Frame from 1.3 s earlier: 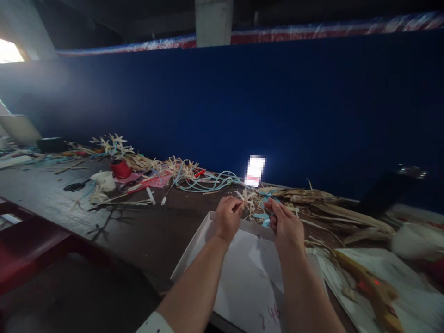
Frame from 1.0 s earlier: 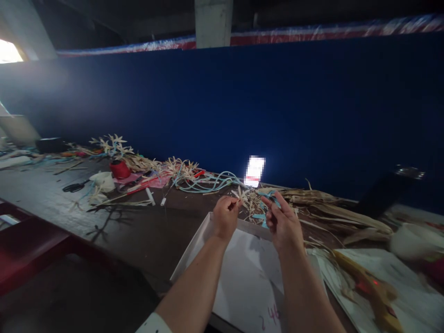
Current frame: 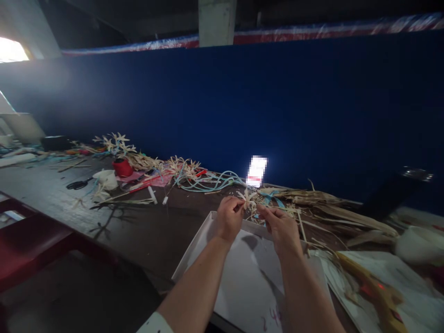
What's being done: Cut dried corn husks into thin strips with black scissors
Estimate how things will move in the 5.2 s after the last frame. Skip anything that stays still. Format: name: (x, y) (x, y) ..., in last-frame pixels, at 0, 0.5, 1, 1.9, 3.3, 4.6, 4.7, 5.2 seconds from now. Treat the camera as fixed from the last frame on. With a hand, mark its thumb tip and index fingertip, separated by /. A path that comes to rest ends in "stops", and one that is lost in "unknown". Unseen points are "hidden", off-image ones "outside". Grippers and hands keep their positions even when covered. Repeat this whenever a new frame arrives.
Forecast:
corn husk flower: (248, 199) (253, 202) stops
left hand: (247, 203)/(246, 205) (251, 208)/(251, 209) (253, 212)/(253, 213) (255, 212)/(253, 212) (255, 212)/(257, 211) (255, 214)/(257, 214) (255, 213)/(257, 214) (253, 211)/(254, 211)
right hand: (260, 205)/(262, 214) (259, 207)/(257, 206) (260, 214)/(259, 205) (260, 208)/(263, 208) (262, 208)/(265, 209) (262, 210)/(265, 210) (263, 209)/(264, 209) (264, 207)/(264, 205)

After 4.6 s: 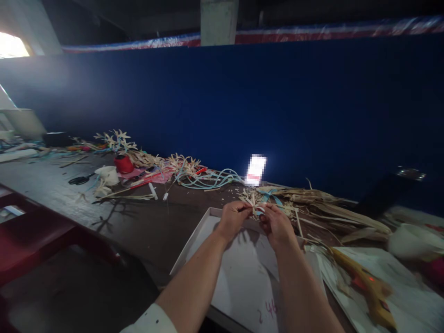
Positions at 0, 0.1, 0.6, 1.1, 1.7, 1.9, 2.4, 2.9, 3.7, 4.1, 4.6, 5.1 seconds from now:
left hand: (253, 209)/(255, 210) (253, 209)/(255, 210) (251, 207)/(252, 207) (249, 206)/(252, 205) (248, 204)/(249, 205) (249, 204)/(248, 204) (253, 205)/(252, 207) (256, 211)/(256, 212) (254, 210)/(255, 211) (253, 208)/(253, 209) (249, 203)/(248, 204) (250, 202)/(249, 204)

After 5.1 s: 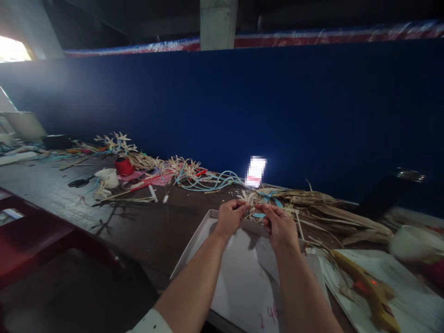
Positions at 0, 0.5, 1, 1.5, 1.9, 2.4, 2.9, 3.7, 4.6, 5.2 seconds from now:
right hand: (263, 204)/(260, 205) (261, 207)/(261, 203) (259, 206)/(259, 203) (258, 206)/(256, 204) (256, 206)/(255, 204) (251, 209)/(252, 200) (254, 208)/(252, 205) (256, 207)/(255, 206) stops

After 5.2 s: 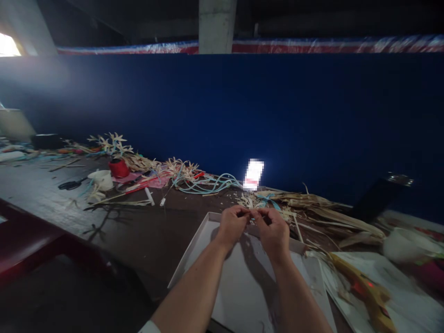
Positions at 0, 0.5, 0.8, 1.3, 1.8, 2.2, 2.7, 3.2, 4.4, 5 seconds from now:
left hand: (252, 213)/(253, 215) (248, 208)/(249, 210) (247, 204)/(245, 205) (253, 209)/(250, 202) (249, 206)/(250, 204) (250, 207)/(251, 208) (248, 206)/(249, 208) (249, 207)/(249, 201) (250, 208)/(249, 206) (252, 211)/(251, 210)
right hand: (255, 211)/(255, 212) (254, 211)/(255, 207) (250, 212)/(251, 207) (253, 210)/(251, 210) (255, 210)/(253, 208) (248, 215)/(244, 212) (246, 216)/(243, 212) (250, 212)/(247, 210) (249, 214)/(243, 212) (250, 214)/(245, 214)

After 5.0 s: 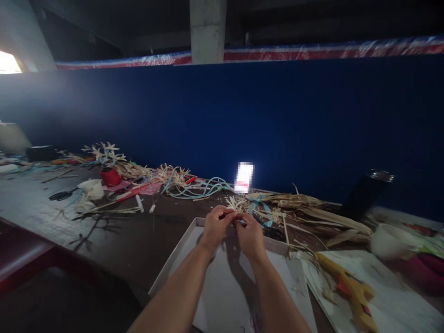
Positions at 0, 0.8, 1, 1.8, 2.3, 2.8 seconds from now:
corn husk flower: (236, 204) (230, 197) (230, 193) (181, 183) stops
left hand: (236, 214)/(235, 213) (232, 201)/(231, 202) (231, 197)/(230, 198) (187, 196)/(185, 197) (184, 197)/(181, 197) (172, 194)/(171, 198)

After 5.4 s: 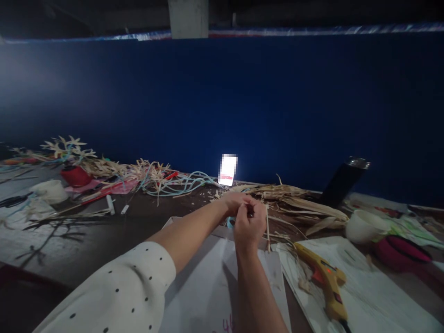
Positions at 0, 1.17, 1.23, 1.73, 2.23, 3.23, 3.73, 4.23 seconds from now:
small black scissors: hidden (231, 199) (231, 200) (258, 209) (252, 205) (249, 204) (240, 206) (235, 209)
dried corn husk piece: hidden hidden hidden hidden hidden (232, 176) (232, 189) (226, 192)
right hand: (246, 205)/(245, 198) (233, 198)/(230, 193) (234, 198)/(233, 193) (257, 207)/(255, 206) (251, 204)/(250, 205) (248, 199)/(256, 194) (234, 200)/(241, 197) (232, 202)/(240, 197)

